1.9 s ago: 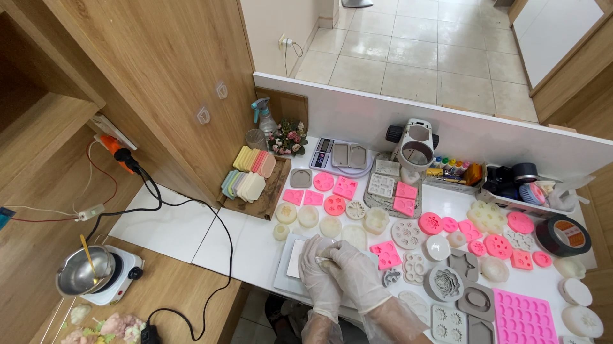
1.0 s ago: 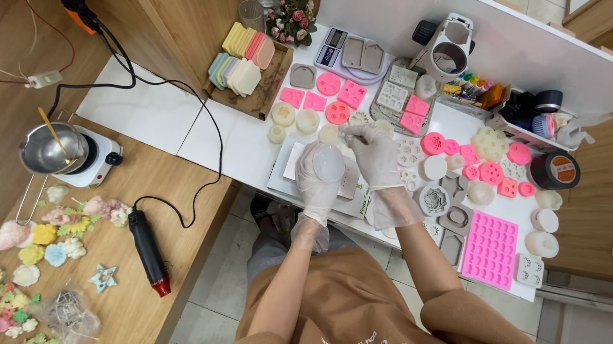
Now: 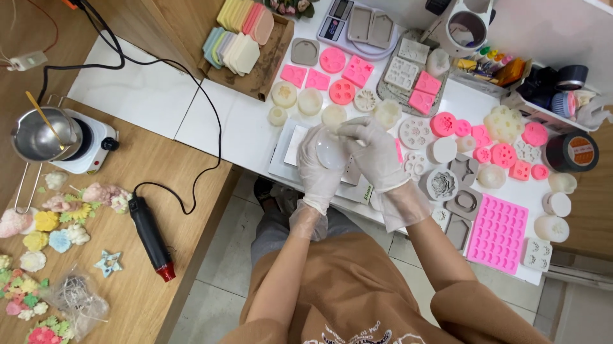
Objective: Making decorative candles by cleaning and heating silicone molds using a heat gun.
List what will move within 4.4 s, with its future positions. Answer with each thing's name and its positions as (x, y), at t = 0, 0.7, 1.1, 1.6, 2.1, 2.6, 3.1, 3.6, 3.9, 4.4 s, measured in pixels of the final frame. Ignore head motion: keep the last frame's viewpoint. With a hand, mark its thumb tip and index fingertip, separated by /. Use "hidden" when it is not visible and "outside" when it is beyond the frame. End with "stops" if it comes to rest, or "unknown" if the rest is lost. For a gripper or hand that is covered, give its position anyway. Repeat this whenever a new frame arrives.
crumpled white tissue: (351, 141) (346, 130) (341, 137) (338, 131) (360, 110) (356, 132) (329, 127) (337, 166) (359, 150) (363, 149)
left hand: (345, 150)/(337, 137) (345, 151)/(331, 137) (347, 153)/(331, 132) (347, 152)/(334, 131) (346, 153)/(324, 129) (343, 154)/(323, 131) (342, 153)/(327, 133) (349, 156)/(332, 137) (346, 151)/(329, 130) (347, 153)/(332, 131)
right hand: (346, 139)/(342, 129) (350, 124)/(343, 118) (334, 141)/(335, 127) (335, 130)/(336, 123) (364, 104)/(362, 106) (364, 129)/(357, 119) (330, 134)/(330, 124) (338, 164)/(339, 157) (352, 152)/(354, 143) (357, 151)/(360, 141)

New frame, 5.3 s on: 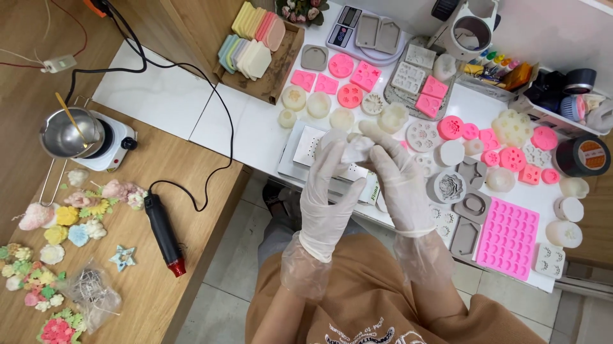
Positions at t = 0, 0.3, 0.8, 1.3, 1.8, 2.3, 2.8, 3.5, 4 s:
crumpled white tissue: (357, 150) (346, 160) (341, 171) (329, 177) (295, 217) (307, 196) (291, 214) (304, 228) (325, 231)
left hand: (362, 185)/(339, 148) (351, 179)/(335, 152) (342, 189)/(333, 164) (321, 187)/(320, 173) (281, 219)/(287, 211) (271, 221)/(276, 207) (282, 215)/(279, 203) (291, 225)/(295, 213) (315, 227)/(319, 207)
right hand: (376, 150)/(372, 126) (364, 171)/(354, 139) (349, 178)/(346, 151) (337, 186)/(331, 160) (309, 214)/(296, 202) (321, 198)/(315, 185) (308, 216)/(307, 193) (308, 229)/(309, 223) (328, 231)/(321, 222)

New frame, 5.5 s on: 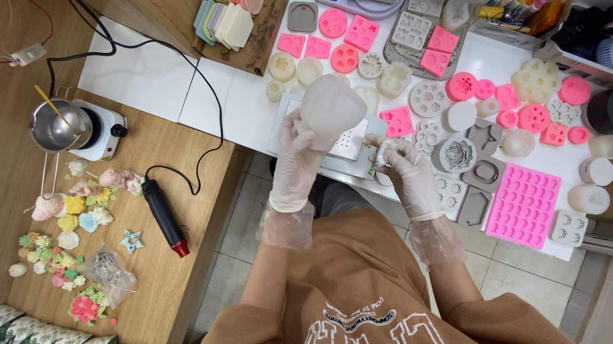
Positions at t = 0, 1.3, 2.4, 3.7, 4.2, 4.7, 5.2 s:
translucent cup-shaped silicone mold: (330, 110) (336, 142) (342, 126) (331, 137) (332, 139) (329, 145) (321, 151)
crumpled white tissue: (386, 152) (349, 140) (360, 133) (344, 142) (339, 149) (335, 156) (329, 171)
black heat gun with red nozzle: (165, 217) (165, 217) (170, 225) (221, 159) (223, 160) (219, 165) (206, 175)
left hand: (319, 140)/(301, 112) (285, 166)/(332, 178) (171, 199)/(161, 204) (201, 152)/(195, 132) (183, 159)/(200, 131) (181, 162)/(197, 136) (180, 165)/(192, 143)
right hand: (386, 150)/(380, 145) (348, 141)/(349, 136) (361, 133)/(361, 126) (343, 141)/(346, 138) (337, 147)/(340, 144) (333, 160)/(336, 160) (328, 173)/(330, 166)

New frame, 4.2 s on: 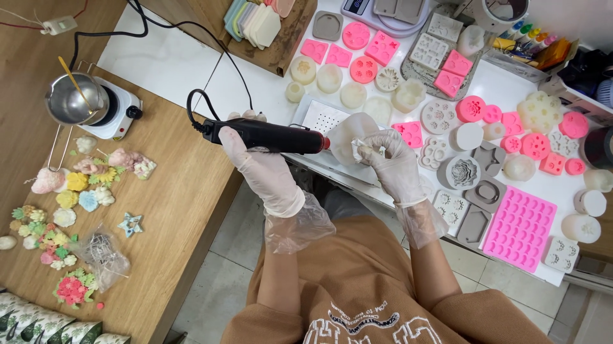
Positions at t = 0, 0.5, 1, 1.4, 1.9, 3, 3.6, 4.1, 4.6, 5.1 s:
translucent cup-shaped silicone mold: (353, 140) (350, 144) (342, 150) stops
crumpled white tissue: (359, 150) (354, 157) (347, 170) (346, 170) (347, 170) (348, 169) (349, 169) stops
black heat gun with red nozzle: (268, 137) (258, 145) (241, 155) (241, 155) (248, 153) (254, 152) (255, 154) (258, 153) (258, 153) (255, 135)
left hand: (221, 136)/(236, 115) (215, 141)/(230, 120) (213, 144)/(224, 127) (218, 144)/(226, 129) (224, 141)/(231, 128) (229, 140)/(235, 126) (230, 141)/(235, 129) (230, 143)/(239, 128) (231, 143)/(238, 127) (225, 128)/(229, 109)
right hand: (358, 147)/(360, 146) (352, 159)/(354, 161) (346, 172)/(348, 166) (344, 169)/(348, 170) (346, 168)/(349, 168) (347, 171)/(348, 166) (349, 171)/(350, 167) (348, 170)/(351, 167) (351, 170)/(353, 166) (352, 169)/(357, 167)

